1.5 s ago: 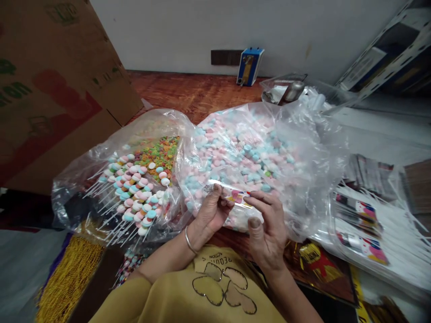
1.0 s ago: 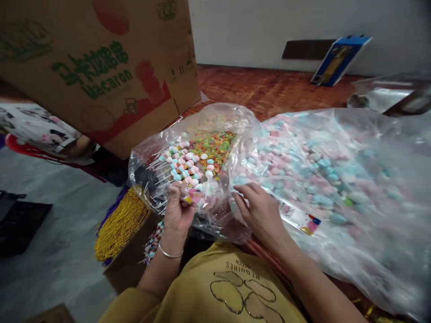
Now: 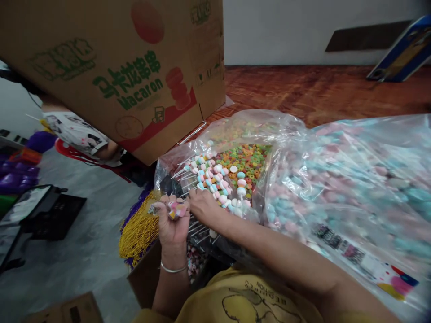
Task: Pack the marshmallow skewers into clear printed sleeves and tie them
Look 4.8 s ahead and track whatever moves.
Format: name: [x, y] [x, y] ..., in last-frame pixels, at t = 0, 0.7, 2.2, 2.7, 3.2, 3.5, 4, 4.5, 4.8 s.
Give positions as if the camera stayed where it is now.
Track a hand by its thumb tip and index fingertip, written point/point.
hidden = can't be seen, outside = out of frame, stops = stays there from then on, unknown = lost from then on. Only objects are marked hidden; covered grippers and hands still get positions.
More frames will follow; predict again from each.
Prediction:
clear printed sleeve: [170, 210] [154, 218] [230, 203] [250, 205] [267, 207] [274, 204] [291, 215] [305, 217] [310, 215]
marshmallow skewer with green candy: hidden [211, 204] [276, 234] [286, 243] [303, 243] [302, 241] [304, 237] [317, 239] [312, 231]
left hand: [157, 202]/[166, 208] [140, 211]/[151, 218] [241, 200]/[229, 201] [260, 204]/[247, 205] [279, 204]/[264, 199] [292, 204]/[283, 201] [306, 201]/[297, 198] [319, 207]/[315, 203] [324, 209]/[318, 209]
right hand: [192, 204]/[194, 207] [217, 210]/[209, 207] [324, 288]/[305, 266] [332, 288]/[318, 292] [347, 295]/[340, 297] [345, 295]/[337, 305] [334, 291]/[326, 291] [352, 284]/[336, 292] [338, 281]/[329, 278]

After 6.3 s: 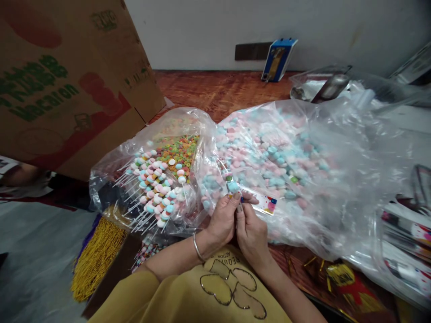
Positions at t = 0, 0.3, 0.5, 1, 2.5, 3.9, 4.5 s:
clear printed sleeve: [226, 176] [229, 180] [232, 179] [229, 210] [297, 239] [291, 222] [251, 263]
marshmallow skewer with green candy: [228, 179] [231, 182] [233, 181] [230, 212] [296, 239] [290, 223] [251, 263]
left hand: [241, 192]/[252, 197] [245, 198]/[253, 198] [244, 201]/[242, 205] [248, 239]/[235, 239] [259, 233]/[272, 230] [264, 228]/[272, 227] [269, 233]/[277, 246]
right hand: [239, 209]/[235, 217] [246, 205]/[240, 211] [247, 208]/[243, 214] [254, 244]/[243, 250] [271, 247]/[271, 254] [272, 235]/[267, 238] [273, 242]/[271, 243]

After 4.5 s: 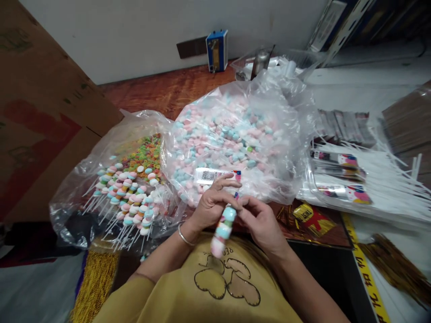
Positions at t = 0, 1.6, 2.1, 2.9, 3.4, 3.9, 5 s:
clear printed sleeve: hidden hidden hidden hidden [210, 180] [209, 183] [194, 190]
right hand: [237, 205]/[239, 207] [190, 206]/[186, 201] [236, 172]/[236, 177] [231, 184]/[235, 194] [244, 184]/[232, 187] [226, 189]/[222, 193] [215, 202]/[205, 191]

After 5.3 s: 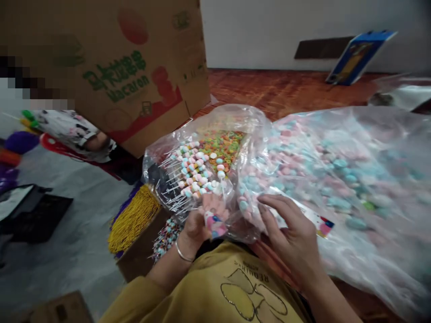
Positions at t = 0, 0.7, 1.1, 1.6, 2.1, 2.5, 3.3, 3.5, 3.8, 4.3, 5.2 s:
clear printed sleeve: [214, 223] [153, 212] [158, 203] [164, 193] [207, 182] [217, 184] [234, 190] [242, 186] [261, 187] [275, 189] [281, 183]
marshmallow skewer with orange candy: hidden hidden hidden [203, 172] [254, 192] [261, 206] [273, 219] [269, 214] [272, 213] [286, 212] [285, 208]
left hand: [206, 210]/[206, 214] [144, 206]/[151, 211] [149, 199]/[154, 204] [156, 189]/[161, 195] [204, 176]/[204, 182] [218, 181]/[217, 188] [246, 187]/[241, 189] [256, 182]/[250, 180] [275, 179]/[268, 184] [294, 186]/[290, 194] [303, 177]/[295, 184]
right hand: [262, 210]/[256, 202] [174, 180]/[179, 183] [171, 184]/[176, 185] [212, 182]/[209, 179] [282, 218]/[280, 221] [299, 238]/[295, 237] [315, 257]/[307, 251] [301, 253]/[289, 242] [290, 249]/[276, 255] [302, 246]/[295, 251] [297, 241]/[291, 237]

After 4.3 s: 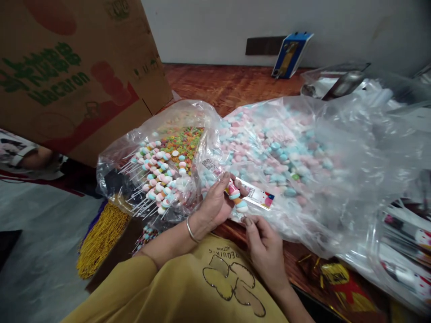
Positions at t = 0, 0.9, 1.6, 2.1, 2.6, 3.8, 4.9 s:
clear printed sleeve: [220, 177] [224, 171] [228, 170] [232, 170] [231, 170] [234, 175] [232, 168]
marshmallow skewer with orange candy: [234, 195] [235, 191] [238, 190] [239, 189] [241, 191] [242, 188] [241, 187]
left hand: [232, 171]/[234, 179] [237, 162]/[236, 169] [241, 169]/[244, 179] [236, 162]/[238, 157] [240, 160]/[244, 162] [245, 167]/[245, 169] [244, 169]/[243, 169]
right hand: [246, 221]/[243, 226] [245, 218]/[241, 216] [251, 214]/[245, 223] [252, 213]/[244, 218] [254, 216]/[246, 224] [252, 210]/[242, 215] [255, 212]/[242, 214]

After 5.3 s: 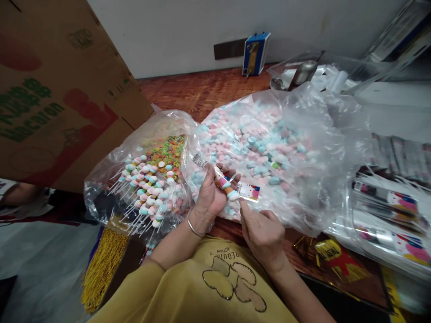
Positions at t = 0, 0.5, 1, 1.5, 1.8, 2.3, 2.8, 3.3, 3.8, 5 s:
clear printed sleeve: [211, 171] [227, 175] [231, 172] [237, 170] [246, 164] [248, 167] [255, 166] [240, 171] [245, 171] [266, 181]
marshmallow skewer with orange candy: [225, 185] [231, 181] [234, 178] [239, 175] [247, 172] [249, 174] [255, 170] [241, 175] [245, 173] [266, 181]
left hand: [211, 160]/[219, 166] [223, 164]/[231, 169] [242, 178]/[246, 178] [251, 188]/[251, 187] [245, 194]/[241, 185] [243, 196]/[247, 192] [248, 197]/[246, 193] [259, 181]/[254, 184] [265, 200]/[271, 198] [267, 197]/[270, 199]
right hand: [244, 213]/[238, 199] [243, 207]/[239, 201] [247, 200]/[241, 210] [247, 208]/[243, 213] [252, 210]/[247, 215] [251, 210]/[248, 218] [255, 206]/[251, 212] [248, 208]/[244, 211] [256, 207]/[258, 196] unknown

